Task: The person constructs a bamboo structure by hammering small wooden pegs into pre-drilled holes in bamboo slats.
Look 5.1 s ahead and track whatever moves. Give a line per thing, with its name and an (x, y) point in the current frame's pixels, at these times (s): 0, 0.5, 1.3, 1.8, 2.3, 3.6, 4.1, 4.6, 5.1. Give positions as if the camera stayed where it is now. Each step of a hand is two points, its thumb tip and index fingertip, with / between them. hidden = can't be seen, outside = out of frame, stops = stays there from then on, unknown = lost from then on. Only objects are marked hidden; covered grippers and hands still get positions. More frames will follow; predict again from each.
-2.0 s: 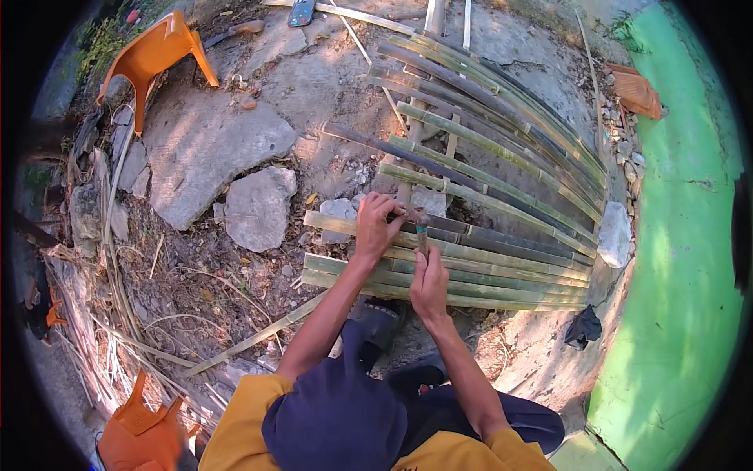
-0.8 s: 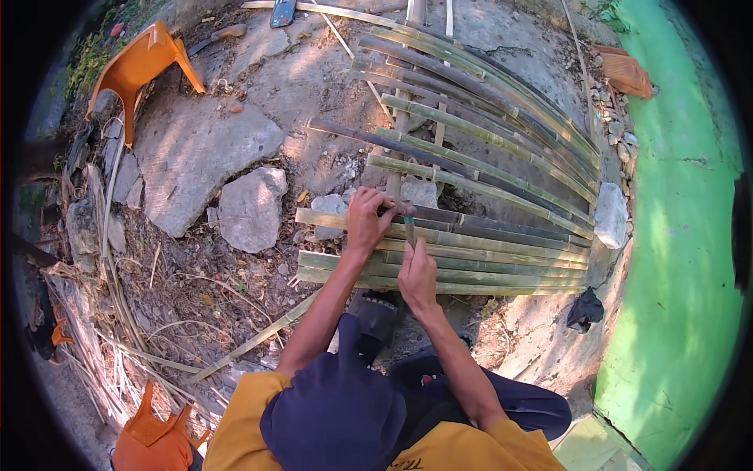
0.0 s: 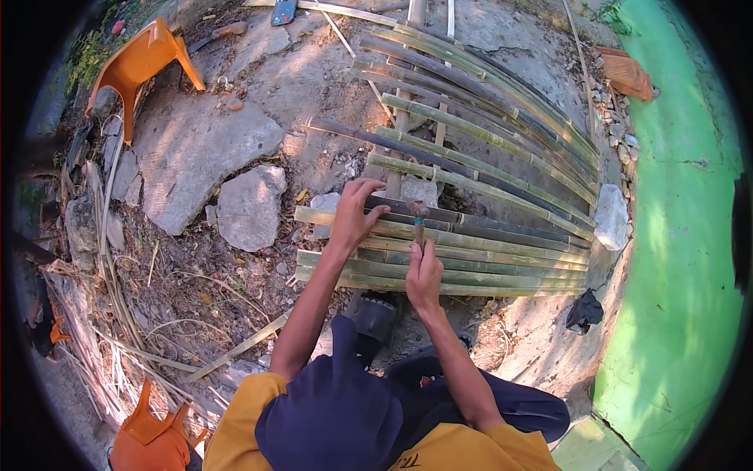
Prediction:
hammer with teal-banded handle: (419, 227) (435, 224) (408, 175) (414, 180) (412, 221) (408, 225) (409, 223) (418, 228) (424, 227)
left hand: (386, 200)/(379, 187) (376, 195)/(369, 187) (383, 203)/(382, 188) (392, 201)/(391, 195) stops
right hand: (414, 242)/(414, 244) (429, 237)/(429, 239) (396, 199)/(410, 186) (401, 200)/(414, 197) (409, 238)/(411, 233) (407, 243)/(410, 241) (408, 241)/(413, 239) stops

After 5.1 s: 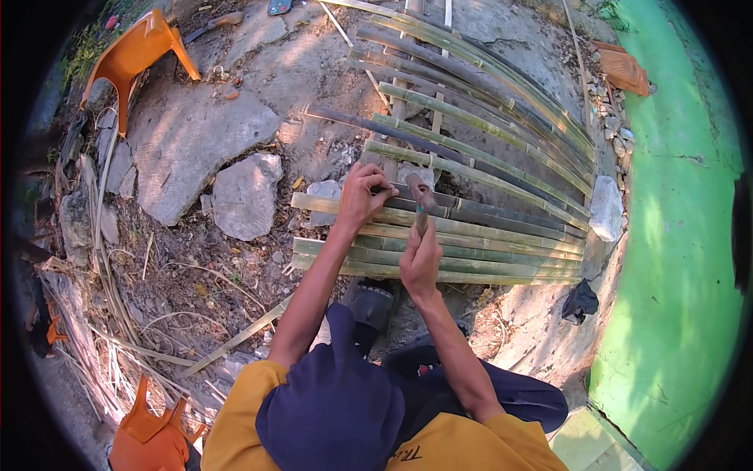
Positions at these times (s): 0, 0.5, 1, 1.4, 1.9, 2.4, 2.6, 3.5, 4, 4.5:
hammer with teal-banded handle: (421, 214) (411, 210) (407, 207) (431, 211) (427, 213) (411, 212) (407, 210) (440, 222) (434, 225) (418, 215)
left hand: (392, 190)/(385, 185) (391, 192)/(384, 187) (387, 191)/(384, 186) (393, 190)/(386, 185) (377, 174)/(370, 177) (374, 172)/(364, 180) (373, 171)/(365, 179) (373, 186)/(359, 171) (379, 214)/(358, 189) (376, 205)/(354, 186)
right hand: (409, 227)/(414, 226) (406, 224)/(412, 224) (405, 223)/(411, 224) (420, 222)/(421, 226) (422, 224)/(419, 229) (405, 225)/(407, 230) (405, 224)/(406, 229) (431, 235)/(429, 236) (428, 238)/(428, 240) (415, 228)/(416, 233)

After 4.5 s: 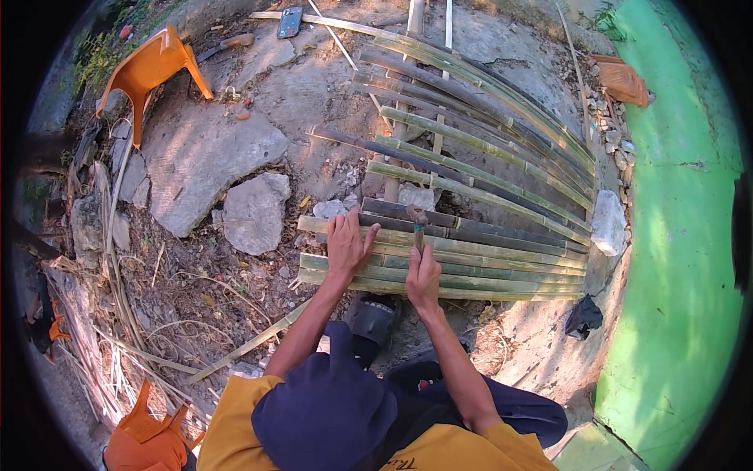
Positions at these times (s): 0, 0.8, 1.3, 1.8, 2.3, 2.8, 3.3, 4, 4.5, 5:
left hand: (379, 224)/(358, 205) (366, 212)/(368, 194) (373, 209)/(368, 196) (371, 208)/(367, 194) (371, 209)/(365, 193) (372, 199)/(365, 199) (370, 194)/(363, 200) stops

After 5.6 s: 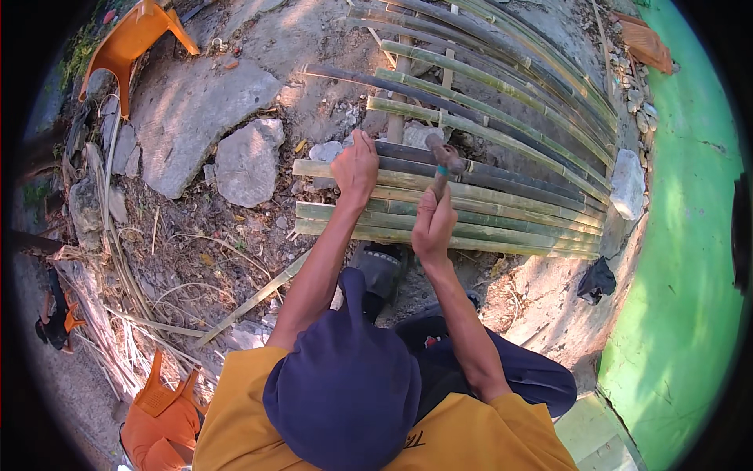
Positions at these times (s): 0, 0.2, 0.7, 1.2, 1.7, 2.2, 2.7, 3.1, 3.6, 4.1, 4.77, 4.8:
hammer with teal-banded handle: (441, 175) (420, 173) (424, 171) (414, 172) (412, 174) (420, 178) (417, 177) (416, 171) (410, 171) (418, 175) (426, 178) (427, 178)
left hand: (366, 129)/(360, 137) (368, 128)/(362, 134) (368, 131)/(362, 138) (368, 131)/(363, 139) (368, 130)/(363, 138) (367, 131)/(361, 138) (368, 130)/(363, 139) (370, 128)/(365, 137) (367, 130)/(363, 135) (385, 135)/(379, 139) stops
right hand: (423, 187)/(422, 188) (416, 184)/(414, 189) (419, 180)/(413, 195) (412, 183)/(414, 186) (406, 189)/(411, 190) (409, 192)/(413, 193) (411, 191)/(416, 192) (413, 186)/(418, 186) (408, 186)/(413, 187) (412, 190)/(415, 194) stops

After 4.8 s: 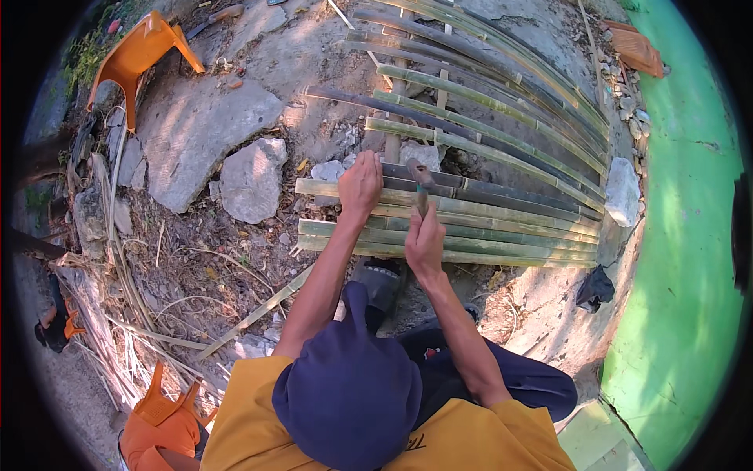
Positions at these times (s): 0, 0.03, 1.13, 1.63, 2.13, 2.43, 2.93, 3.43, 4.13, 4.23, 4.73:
hammer with teal-banded handle: (422, 194) (423, 195) (430, 190) (412, 192) (427, 196) (423, 183) (405, 196) (417, 192) (423, 190) (412, 189) (423, 189)

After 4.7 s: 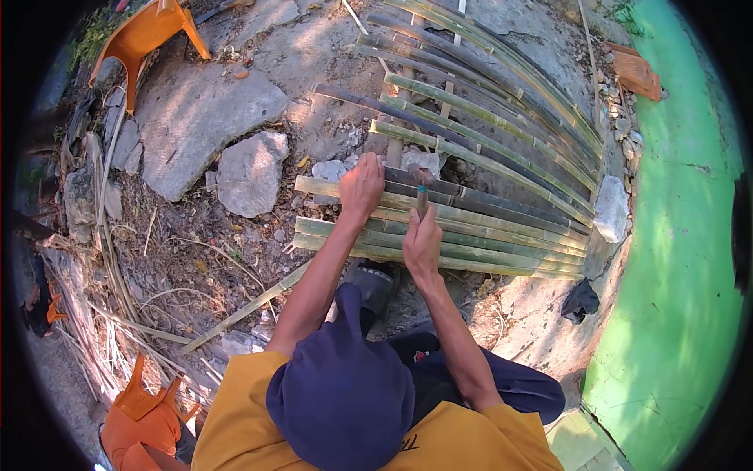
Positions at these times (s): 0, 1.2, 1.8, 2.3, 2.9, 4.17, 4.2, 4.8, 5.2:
hammer with teal-banded handle: (422, 195) (408, 191) (408, 196) (433, 200) (434, 207) (402, 188) (404, 183) (386, 188) (394, 180)
left hand: (380, 156)/(373, 161) (380, 153)/(373, 159) (382, 156)/(375, 161) (381, 154)/(373, 160) (362, 145)/(355, 153) (364, 150)/(357, 161) stops
right hand: (410, 207)/(415, 207) (404, 203)/(410, 202) (410, 205)/(415, 205) (425, 208)/(425, 214) (426, 218)/(427, 224) (396, 200)/(403, 202) (397, 200)/(404, 202) (386, 205)/(396, 205) (391, 198)/(398, 200)

